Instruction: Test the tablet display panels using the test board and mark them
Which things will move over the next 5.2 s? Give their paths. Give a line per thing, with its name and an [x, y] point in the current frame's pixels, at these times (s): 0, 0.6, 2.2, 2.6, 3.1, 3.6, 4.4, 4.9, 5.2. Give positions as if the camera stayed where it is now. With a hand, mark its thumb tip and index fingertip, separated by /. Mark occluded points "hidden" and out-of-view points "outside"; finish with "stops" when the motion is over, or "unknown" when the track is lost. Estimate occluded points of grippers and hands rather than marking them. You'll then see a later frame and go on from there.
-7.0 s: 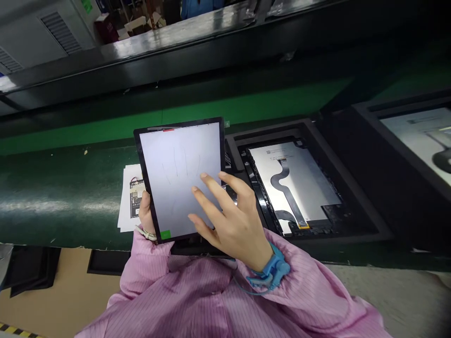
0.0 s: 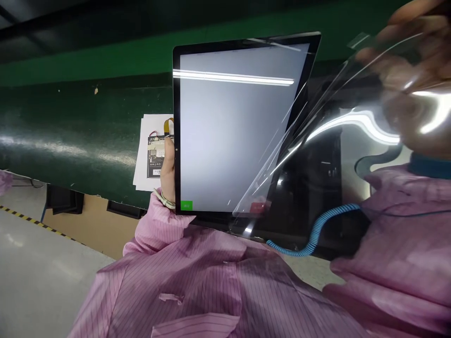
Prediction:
tablet display panel: [236, 130] [233, 131] [208, 139] [207, 158] [232, 154] [243, 159] [248, 157] [244, 158] [242, 158]
yellow ribbon cable of the test board: [168, 126] [168, 126] [168, 126] [168, 126] [168, 126] [168, 126] [168, 126] [173, 139] [168, 133]
left hand: [167, 137]/[183, 123] [169, 136]/[189, 124] [157, 130]/[198, 121] [173, 127]/[198, 127] [271, 134]/[270, 94] [171, 171]/[174, 159] [176, 177]/[180, 162] [181, 163]/[174, 147] [178, 140]/[164, 129]

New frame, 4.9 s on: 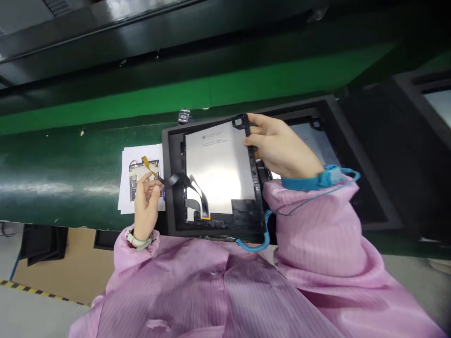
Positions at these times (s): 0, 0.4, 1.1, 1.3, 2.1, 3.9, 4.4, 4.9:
tablet display panel: [208, 175] [209, 175] [204, 177] [204, 177] [205, 179] hidden [102, 100] [102, 100]
tablet display panel: [219, 189] [219, 189] [219, 189] [219, 189] [219, 189] [219, 189] [219, 189] [215, 177]
left hand: [159, 185]/[153, 173] [153, 167]/[144, 160] [161, 170]/[157, 171] [162, 170]/[157, 171] [177, 197]/[164, 177] unknown

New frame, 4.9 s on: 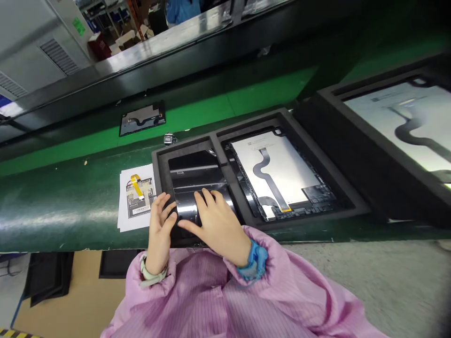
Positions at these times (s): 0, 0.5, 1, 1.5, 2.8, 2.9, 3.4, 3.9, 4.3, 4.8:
blue marker pen: [156, 208] [156, 208] [156, 208] hidden [150, 200] [169, 210] [228, 231] [266, 207] [239, 217] [227, 216]
blue pen cap: hidden hidden hidden hidden [147, 223] [160, 229] [199, 252] [183, 271] [207, 270] [209, 265]
left hand: [174, 210]/[164, 193] [166, 215]/[168, 192] [195, 208]/[188, 193] [151, 209]/[149, 200] [150, 224]/[147, 238] [159, 230]/[153, 244] [196, 250]/[193, 270] [179, 264]/[190, 286] [206, 274]/[224, 272] [207, 266]/[224, 270]
right hand: [179, 221]/[195, 193] [194, 224]/[192, 187] unknown

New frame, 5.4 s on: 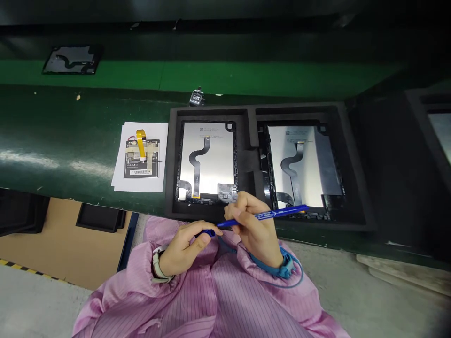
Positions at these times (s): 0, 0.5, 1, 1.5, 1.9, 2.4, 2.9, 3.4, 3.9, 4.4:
blue marker pen: [262, 216] [245, 228] [233, 225] [162, 170] [162, 176] stops
blue pen cap: [208, 233] [206, 239] [194, 236] hidden hidden hidden hidden hidden hidden hidden
yellow ribbon cable of the test board: [141, 144] [141, 144] [141, 144] [141, 144] [143, 147] [139, 118] [156, 134] [167, 153] [167, 155] hidden
left hand: [211, 234]/[223, 238] [213, 241]/[219, 225] [192, 237]/[195, 215] [154, 184]/[156, 165] [138, 138]/[151, 134] [143, 124]/[151, 133] [158, 135]/[159, 147] [173, 152]/[168, 162] [176, 153]/[169, 164] [178, 155]/[169, 163]
right hand: [230, 205]/[243, 219] [217, 214]/[207, 218] [196, 221]/[180, 206] [210, 197]/[207, 182] [201, 151]/[205, 150] [196, 153]/[198, 145] [192, 131]/[187, 156] [173, 156]/[178, 163] stops

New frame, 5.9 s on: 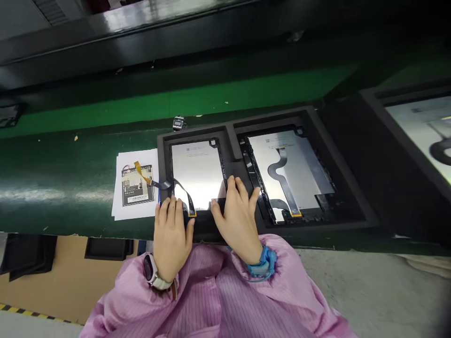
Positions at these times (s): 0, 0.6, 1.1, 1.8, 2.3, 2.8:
tablet display panel: [198, 178] [179, 170] [155, 177] [186, 167] [190, 168] [192, 172]
left hand: [189, 220]/[183, 202] [147, 193]/[161, 186] [148, 172]/[147, 151] [142, 178]/[171, 174] [154, 179]/[177, 167] [141, 184]/[160, 163]
right hand: [216, 199]/[226, 178] [179, 217]/[184, 174] [161, 234]/[159, 191] [199, 213]/[229, 156] [181, 191]/[171, 178] [257, 153]/[264, 122]

